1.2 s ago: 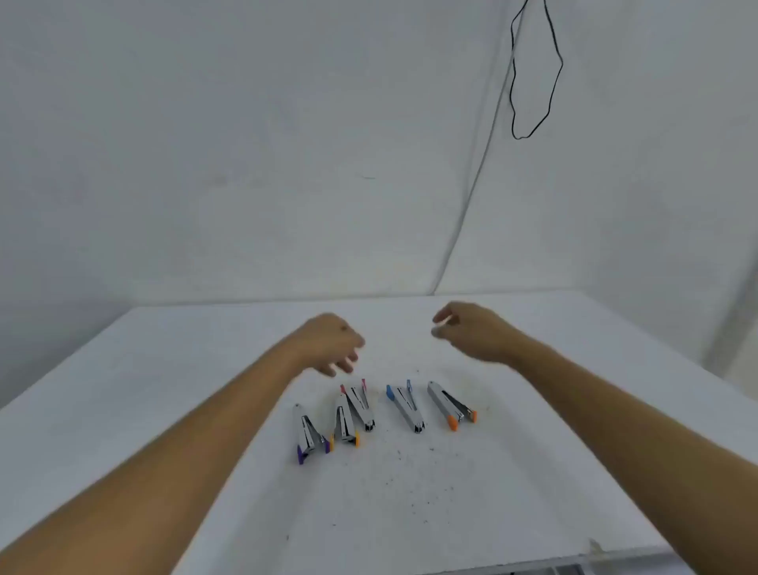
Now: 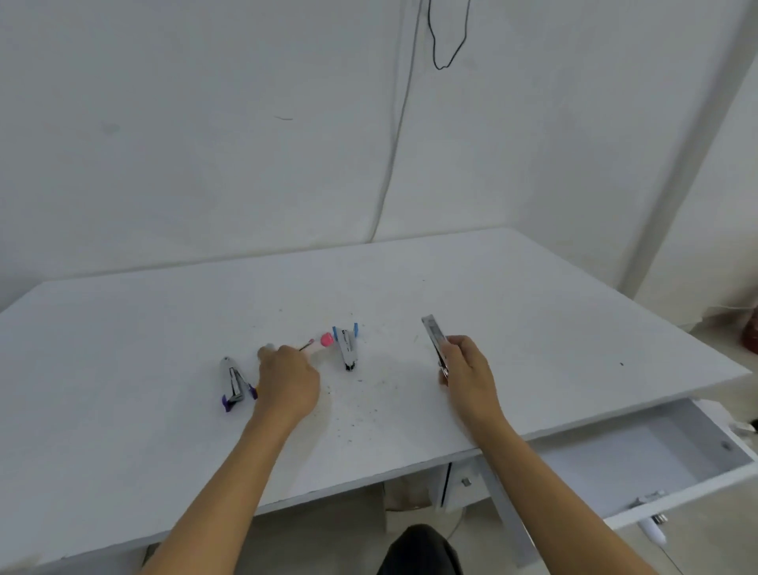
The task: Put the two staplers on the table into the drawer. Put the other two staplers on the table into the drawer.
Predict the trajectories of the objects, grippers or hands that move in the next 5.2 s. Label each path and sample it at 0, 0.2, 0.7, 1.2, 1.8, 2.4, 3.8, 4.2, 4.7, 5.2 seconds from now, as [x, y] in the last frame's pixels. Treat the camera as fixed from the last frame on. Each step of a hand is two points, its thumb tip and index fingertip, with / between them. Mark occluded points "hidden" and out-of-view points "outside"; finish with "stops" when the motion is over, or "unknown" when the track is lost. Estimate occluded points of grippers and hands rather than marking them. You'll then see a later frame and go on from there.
pink-tipped stapler: [311, 344] [317, 330] [607, 467] [565, 477] [561, 487] [544, 477] stops
orange-tipped stapler: [437, 344] [463, 368] [634, 437] [609, 444] [601, 475] stops
yellow-tipped stapler: [272, 368] [272, 368] [272, 368] [272, 368] [272, 368] [272, 368] [395, 358] [629, 451] [633, 447] [635, 455]
blue-tipped stapler: [346, 346] [346, 346] [346, 346] [346, 346] [346, 346] [346, 346] [495, 311] [668, 402] [645, 435] [638, 430]
left hand: [293, 363]/[300, 366] [301, 343]/[312, 349] [589, 488]/[602, 496] [532, 473]/[542, 451] [554, 477]/[559, 452] [430, 421]/[442, 409] [392, 343]/[409, 343] [620, 458]/[623, 451] [620, 468]/[628, 438] [610, 450]/[610, 420]
right hand: [445, 343]/[435, 352] [467, 363]/[454, 367] [638, 439]/[613, 436] [637, 455]/[615, 446] [645, 465]/[609, 456] [486, 390]/[467, 388] [498, 325]/[470, 312] [683, 411]/[659, 417] [687, 447]/[673, 444] [697, 452]/[669, 432]

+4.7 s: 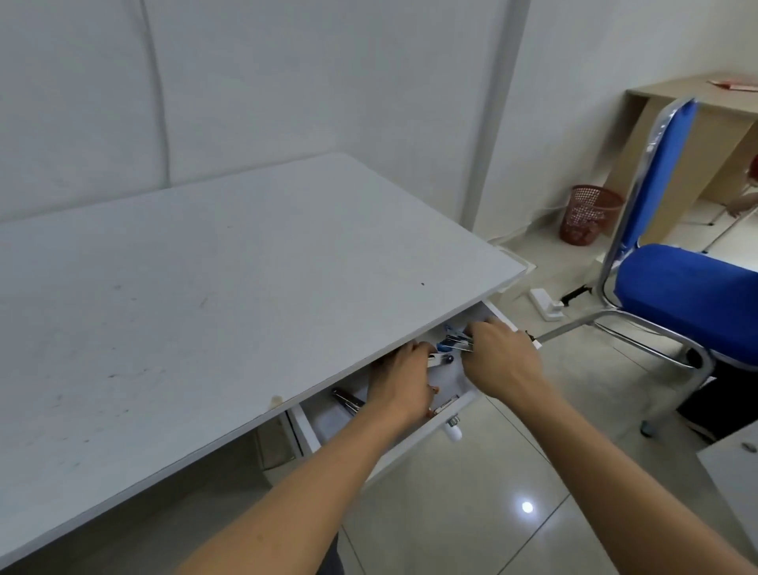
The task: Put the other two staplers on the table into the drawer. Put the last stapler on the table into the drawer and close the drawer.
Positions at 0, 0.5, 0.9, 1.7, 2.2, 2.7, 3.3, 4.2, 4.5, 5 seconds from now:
purple-tipped stapler: outside outside outside outside outside [138, 394] [389, 397] [371, 395] [371, 395] hidden
white desk drawer: [409, 397] [409, 397] [409, 397] [409, 397] [409, 397] [409, 397] [409, 397] [409, 397] [409, 397] [414, 363]
left hand: [424, 383]/[434, 352] [416, 369]/[419, 340] [395, 385]/[409, 385] outside outside [76, 445]/[110, 413] [321, 372]/[338, 346] [338, 362]/[357, 340] [344, 366]/[356, 343] [363, 381]/[362, 333]
right hand: [477, 348]/[469, 348] [484, 351]/[467, 337] [403, 342]/[389, 342] outside outside [164, 405]/[157, 401] [404, 400]/[407, 414] [475, 425]/[472, 381] [395, 476]/[453, 412] [344, 397]/[408, 355]

